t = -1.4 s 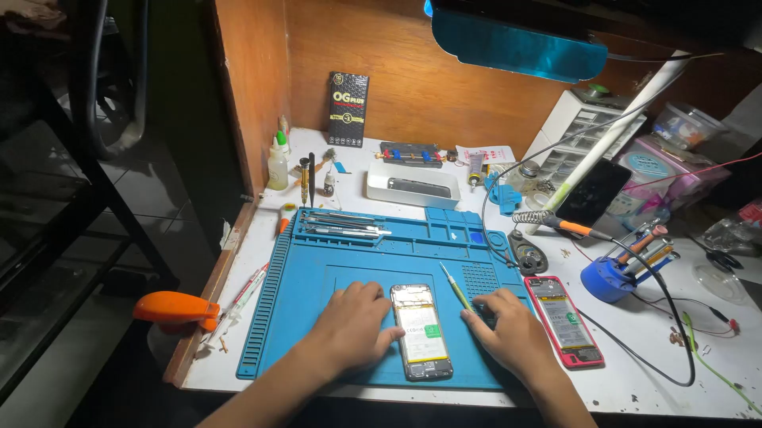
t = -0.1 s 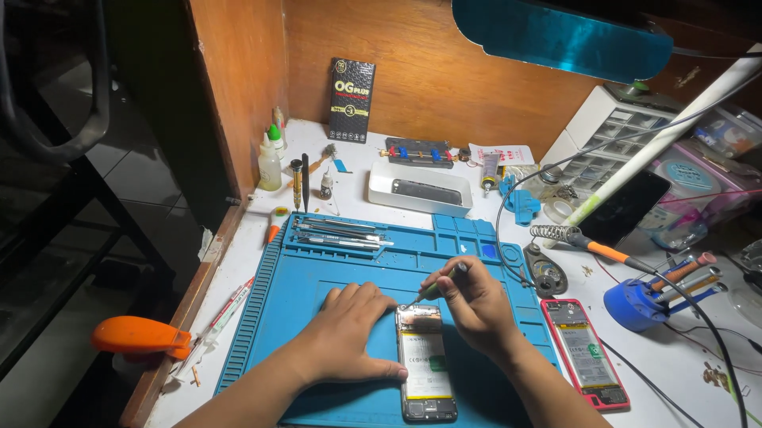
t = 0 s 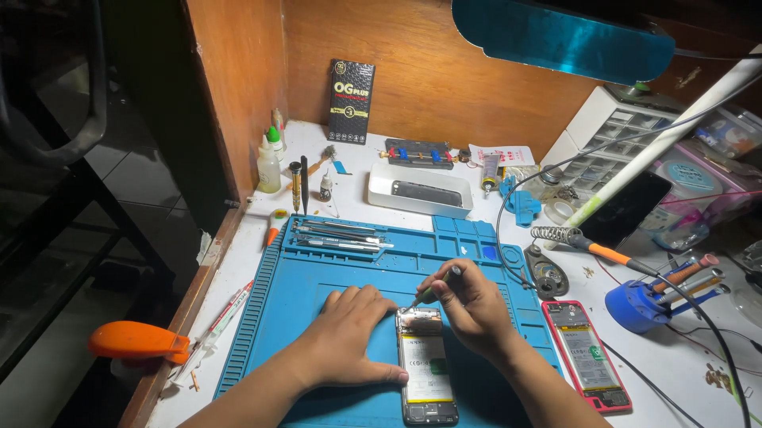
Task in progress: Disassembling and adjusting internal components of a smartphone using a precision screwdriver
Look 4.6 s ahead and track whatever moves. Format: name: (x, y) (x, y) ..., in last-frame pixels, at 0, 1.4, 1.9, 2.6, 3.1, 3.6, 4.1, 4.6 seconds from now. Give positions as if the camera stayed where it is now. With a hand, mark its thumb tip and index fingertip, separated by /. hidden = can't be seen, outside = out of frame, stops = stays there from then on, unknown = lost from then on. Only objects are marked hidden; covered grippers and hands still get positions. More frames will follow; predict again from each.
green precision screwdriver: (433, 289) (411, 296) (414, 276) (410, 278) (415, 276) (423, 281) (416, 281) (414, 277)
left hand: (406, 382)/(396, 314) (399, 338)/(401, 295) (405, 293)/(414, 284) (412, 291)/(410, 299) (407, 288)/(404, 298) (417, 296)/(418, 291) (421, 295)/(425, 288) (417, 294)/(421, 284)
right hand: (436, 283)/(436, 281) (399, 297)/(405, 282) (412, 290)/(404, 264) (417, 261)/(428, 277) (409, 264)/(418, 273) (411, 281)/(424, 267) (416, 274)/(428, 282) (411, 283)/(415, 271)

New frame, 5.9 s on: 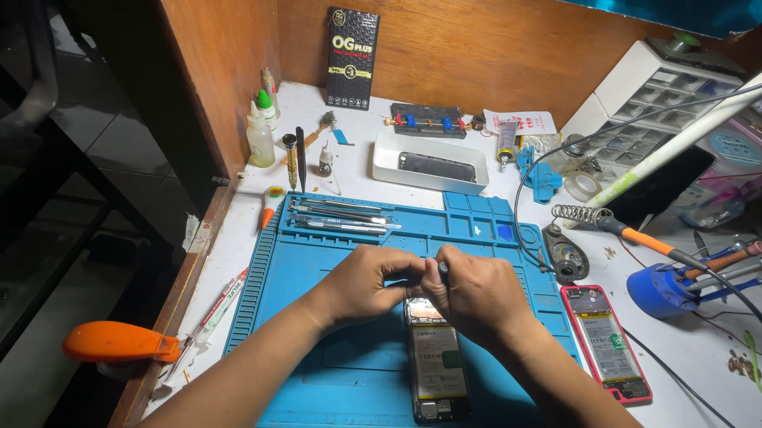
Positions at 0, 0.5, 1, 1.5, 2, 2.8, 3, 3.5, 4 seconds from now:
right hand: (429, 260)/(444, 276) (442, 261)/(466, 275) (437, 263)/(433, 266) (429, 268)/(415, 240) (435, 273)/(425, 241) (436, 269)/(417, 250) (428, 274)/(420, 253) (436, 278)/(423, 262) (435, 275)/(427, 266)

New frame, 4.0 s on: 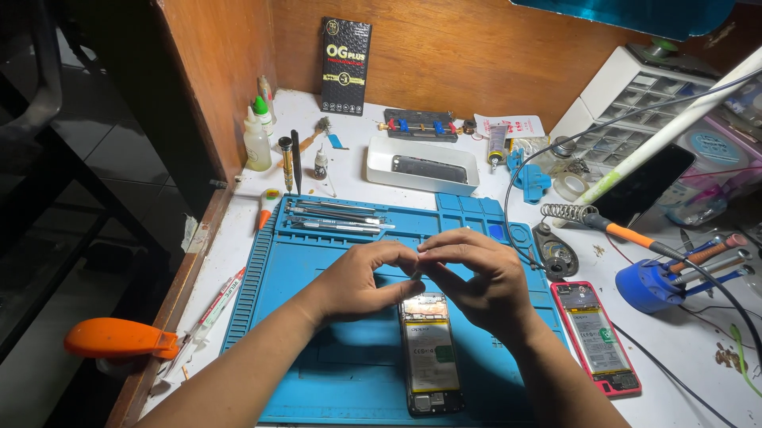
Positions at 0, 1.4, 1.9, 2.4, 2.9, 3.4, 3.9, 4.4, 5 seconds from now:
green precision screwdriver: (418, 270) (422, 263) (425, 262) (469, 258) (460, 257) (462, 258) (452, 265) (417, 269) (414, 271)
left hand: (422, 288)/(424, 273) (420, 292)/(420, 271) (419, 289)/(417, 272) (404, 303)/(402, 303) (397, 301)/(398, 300) (402, 301)/(396, 302) (397, 298)/(398, 296) (397, 288)/(402, 290) (397, 287)/(402, 291)
right hand: (425, 267)/(417, 258) (422, 270)/(428, 251) (429, 267)/(424, 237) (471, 258)/(459, 252) (466, 263)/(457, 260) (469, 264)/(457, 260) (451, 255)/(447, 230) (424, 268)/(421, 242) (421, 268)/(417, 243)

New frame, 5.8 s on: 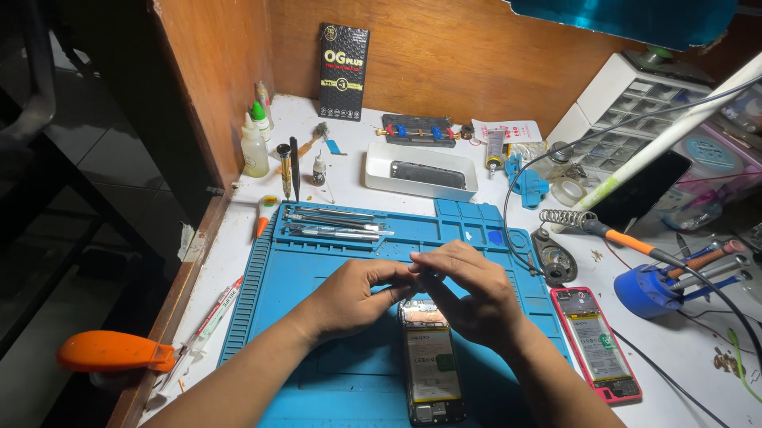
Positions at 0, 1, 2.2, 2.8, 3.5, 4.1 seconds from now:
green precision screwdriver: (418, 275) (422, 276) (420, 279) (425, 280) (475, 258) (485, 261)
left hand: (411, 287)/(426, 281) (418, 290)/(428, 277) (422, 302)/(414, 293) (409, 304)/(409, 298) (402, 308)/(397, 309) (410, 309)/(403, 306)
right hand: (419, 276)/(408, 257) (427, 278)/(408, 258) (426, 283)/(410, 257) (431, 275)/(417, 243) (476, 247)/(464, 220) (480, 246)/(467, 223)

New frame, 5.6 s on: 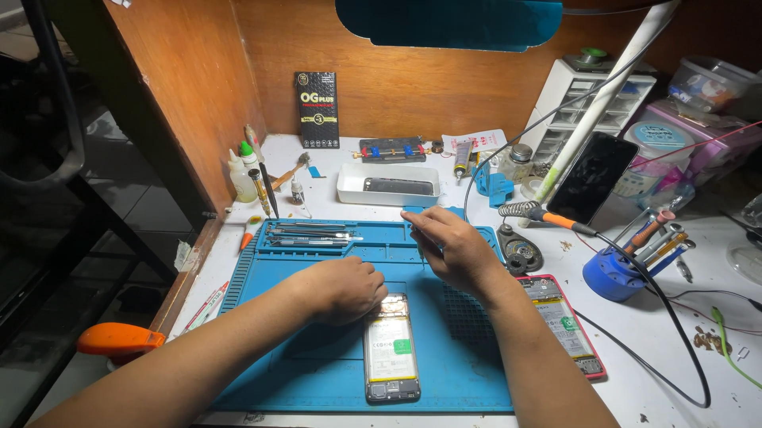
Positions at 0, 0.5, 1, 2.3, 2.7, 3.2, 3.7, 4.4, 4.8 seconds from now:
green precision screwdriver: (421, 241) (418, 241) (417, 242) (412, 264) (392, 255) stops
left hand: (376, 303)/(363, 296) (366, 252)/(364, 252) (363, 233)/(365, 237) (357, 300)/(359, 288) (365, 332)/(370, 289) (369, 344)/(370, 290) stops
right hand: (415, 232)/(401, 215) (416, 234)/(400, 214) (416, 232)/(401, 213) (405, 276)/(407, 276) (402, 325)/(401, 292) (398, 323)/(397, 290) (397, 324)/(400, 294) (394, 323)/(394, 292) (393, 322)/(392, 293)

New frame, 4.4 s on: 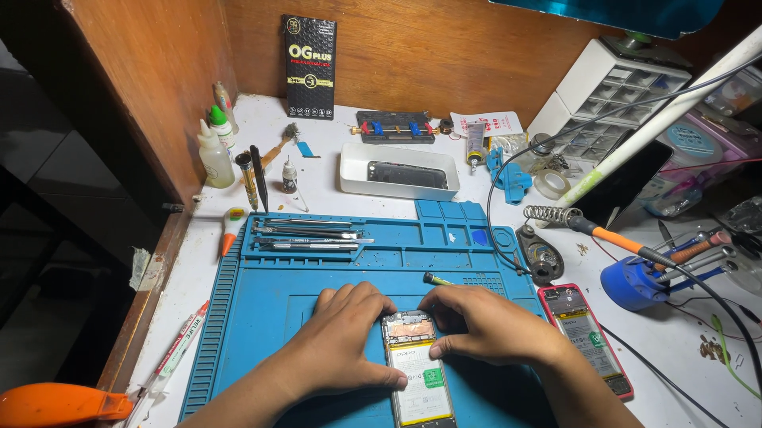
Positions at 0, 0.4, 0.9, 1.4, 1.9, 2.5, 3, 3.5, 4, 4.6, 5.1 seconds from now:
left hand: (404, 389)/(394, 313) (405, 388)/(393, 312) (404, 389)/(393, 313) (405, 389)/(394, 312) (405, 389)/(397, 315) (406, 388)/(398, 313) (406, 389)/(397, 313) (406, 388)/(396, 314) (407, 388)/(394, 313) (404, 390)/(395, 316) (390, 323)/(389, 313)
right hand: (429, 358)/(422, 316) (429, 359)/(421, 318) (420, 342)/(422, 315) (429, 316)/(427, 317) (417, 305)/(425, 313) (421, 314)/(422, 316) (421, 313)/(424, 317) (415, 316)/(424, 318) (416, 315)/(427, 317) (417, 315)/(422, 318) (430, 317)/(433, 320)

